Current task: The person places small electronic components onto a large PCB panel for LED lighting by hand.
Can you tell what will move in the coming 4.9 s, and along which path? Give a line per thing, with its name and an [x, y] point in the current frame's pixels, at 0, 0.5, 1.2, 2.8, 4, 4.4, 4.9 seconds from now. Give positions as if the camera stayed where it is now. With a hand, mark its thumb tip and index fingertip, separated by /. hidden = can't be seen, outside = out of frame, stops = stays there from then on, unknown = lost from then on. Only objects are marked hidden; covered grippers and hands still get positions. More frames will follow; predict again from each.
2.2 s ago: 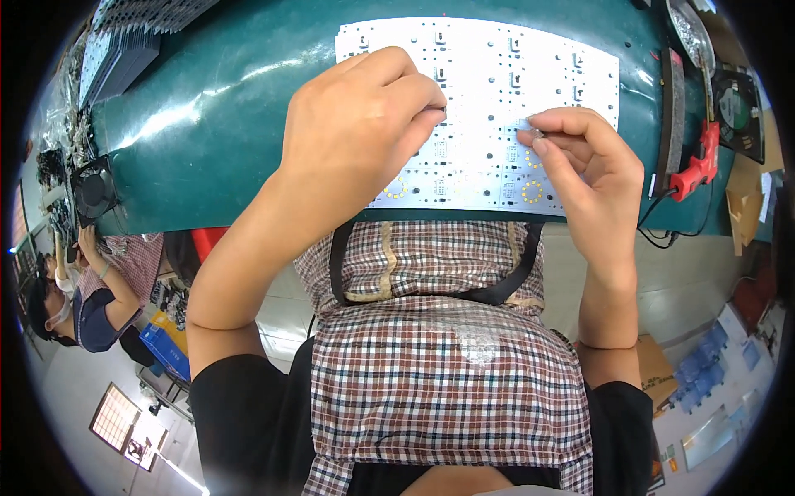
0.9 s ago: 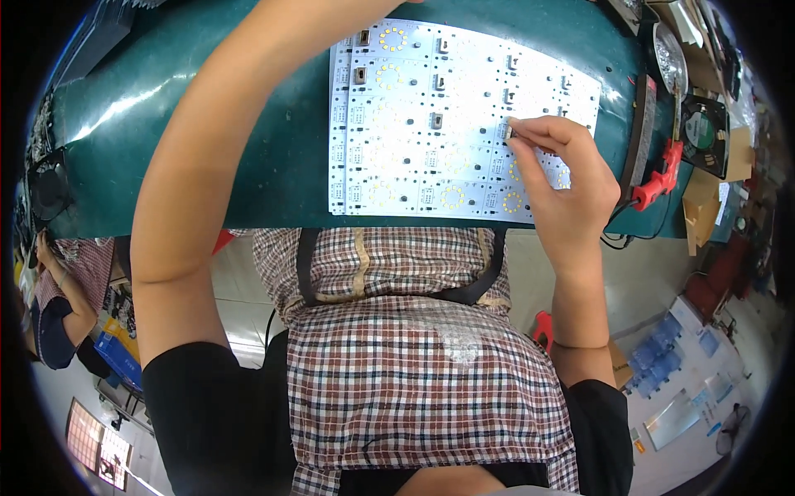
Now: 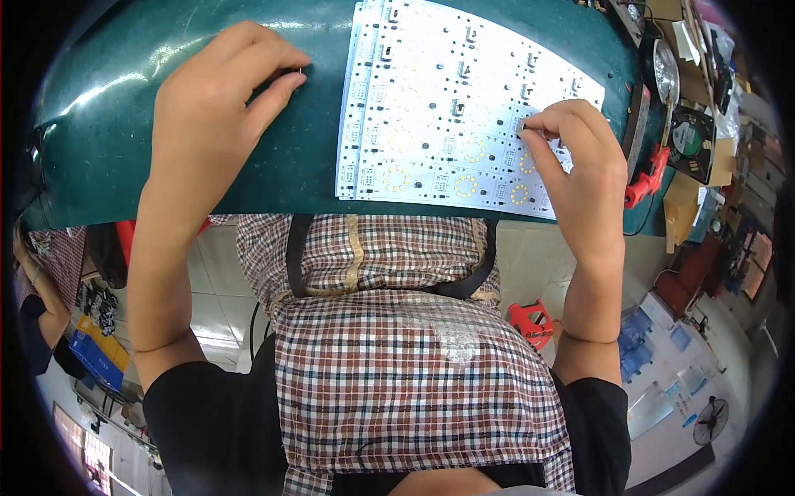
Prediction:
small metal slide switch: [302, 71] [295, 74] [356, 96] [375, 89] stops
small metal slide switch: hidden hidden hidden [579, 120] [556, 175] stops
small metal slide switch: hidden hidden hidden hidden [328, 9] [346, 78] [375, 132]
left hand: [291, 76]/[294, 61] [279, 86]/[281, 62] [340, 107]/[342, 87] outside [319, 23]/outside [339, 97]/[343, 57] [361, 150]/[370, 113]
right hand: [530, 138]/[539, 126] [530, 134]/[538, 127] [569, 28]/[574, 22] [569, 128]/[570, 105] [551, 182]/[552, 164] stops

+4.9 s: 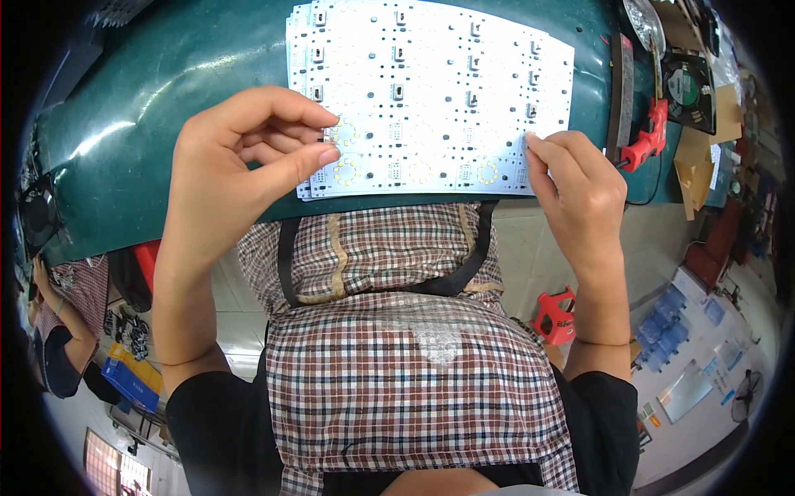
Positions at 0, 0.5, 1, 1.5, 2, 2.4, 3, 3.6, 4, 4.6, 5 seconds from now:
small metal slide switch: [330, 134] [344, 138] [320, 129] [320, 128] [300, 116] [299, 139] [312, 140] [310, 136] stops
small metal slide switch: hidden hidden hidden hidden outside [551, 9] [573, 54] [549, 102] [507, 140] [479, 153] [487, 152]
left hand: [321, 154]/[323, 117] [335, 157]/[334, 120] [320, 146]/[312, 114] [316, 149]/[311, 114] [290, 131]/[289, 106] [291, 151]/[292, 123] [296, 150]/[303, 129] [294, 146]/[297, 125] stops
right hand: [539, 152]/[537, 141] [544, 146]/[547, 136] outside outside outside [564, 19]/outside [578, 61]/[563, 46] [558, 108]/[547, 86] [510, 151]/[503, 125] [492, 159]/[479, 138] [494, 161]/[486, 135]

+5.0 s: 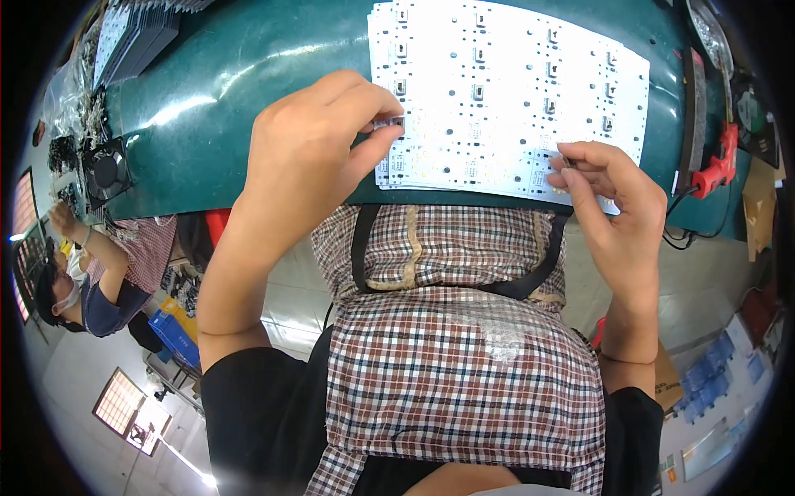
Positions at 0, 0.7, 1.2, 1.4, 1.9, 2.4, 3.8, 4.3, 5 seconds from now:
small metal slide switch: [565, 162] [580, 162] [557, 147] [557, 146] [558, 145] [558, 145] [549, 145] stops
small metal slide switch: hidden hidden hidden hidden hidden [400, 68] [460, 126] [474, 135] [475, 132]
left hand: [384, 131]/[390, 115] outside outside outside [348, 16]/[355, 5] [372, 71]/[392, 54] [433, 141]/[455, 114] [458, 142]/[468, 128] [452, 143]/[462, 129]
right hand: [571, 173]/[565, 146] [579, 173]/[582, 150] [563, 160]/[563, 139] [562, 158]/[563, 137] [570, 156]/[566, 138] [576, 158]/[571, 148] [527, 27]/[527, 26] outside [612, 35]/[624, 35]

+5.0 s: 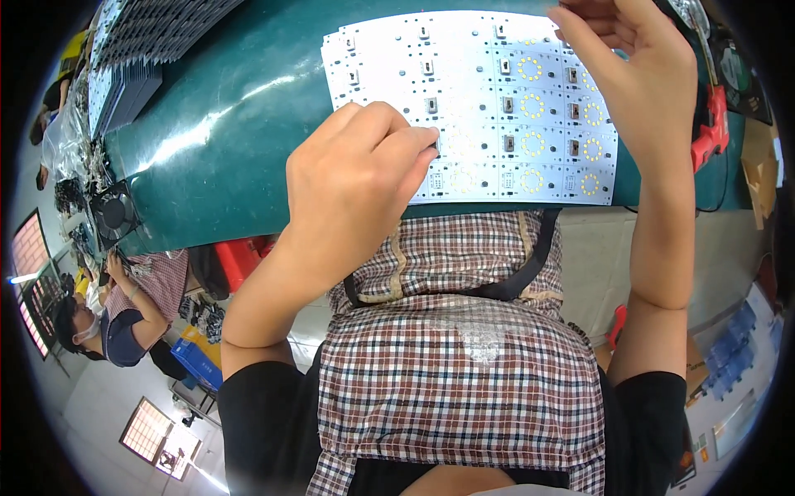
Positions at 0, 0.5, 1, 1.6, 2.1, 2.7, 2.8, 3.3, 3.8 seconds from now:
small metal slide switch: hidden [585, 114] [580, 158] [588, 165] [586, 188] [577, 179] stops
small metal slide switch: hidden hidden hidden hidden hidden [362, 97] [357, 113] [326, 128] [325, 125]
left hand: [419, 156]/[424, 141] [420, 152]/[426, 144] [417, 148]/[418, 145] outside outside [346, 112]/[354, 92] [341, 128]/[350, 107] [318, 139]/[321, 119] [315, 135]/[317, 117]
right hand: [561, 15]/[574, 12] [594, 126]/[586, 98] [583, 167]/[577, 139] [596, 175]/[591, 158] [593, 196]/[592, 175] [585, 188]/[584, 169] [585, 187]/[584, 169] [591, 185]/[590, 178] [592, 186]/[590, 180]

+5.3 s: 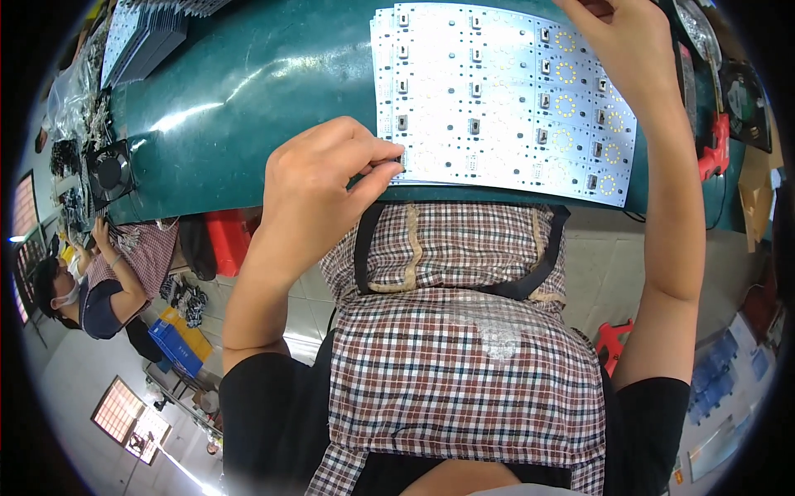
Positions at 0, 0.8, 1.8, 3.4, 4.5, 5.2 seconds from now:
small metal slide switch: hidden [566, 134] [552, 175] [555, 163] [550, 163] [533, 159]
small metal slide switch: hidden hidden hidden [335, 87] [458, 164] [480, 159]
left hand: [381, 164]/[390, 146] [387, 164]/[392, 154] outside [325, 100]/[330, 82] [452, 165]/[459, 152] [461, 162]/[467, 147]
right hand: outside [573, 144]/[567, 116] [561, 185]/[558, 165] [567, 173]/[558, 154] [559, 169]/[561, 166] [578, 166]/[586, 150]

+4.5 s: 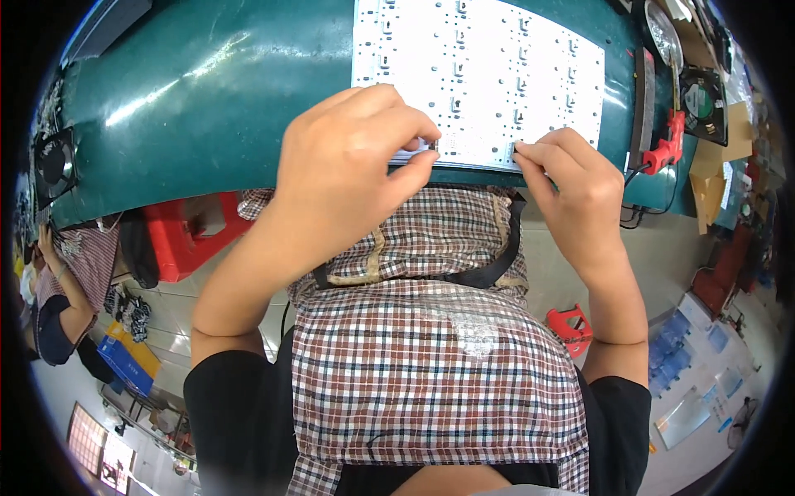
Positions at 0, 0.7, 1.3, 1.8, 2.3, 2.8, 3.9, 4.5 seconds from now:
white LED circuit board panel: [489, 77] [489, 77] [489, 77] [489, 77] [469, 71] [475, 70] hidden hidden
small metal slide switch: [515, 151] [500, 147] stops
small metal slide switch: [434, 145] [456, 141] [457, 141] [450, 142] outside hidden hidden hidden
left hand: [416, 150]/[426, 136] [426, 147]/[435, 131] [416, 149]/[429, 137] [417, 141]/[427, 134] [413, 141]/[423, 132] [337, 100]/[344, 73] unknown
right hand: [524, 158]/[527, 154] [545, 154]/[555, 139] [580, 154]/[588, 144] [590, 147]/[597, 139] [588, 133]/[589, 124] [592, 140]/[590, 123] unknown

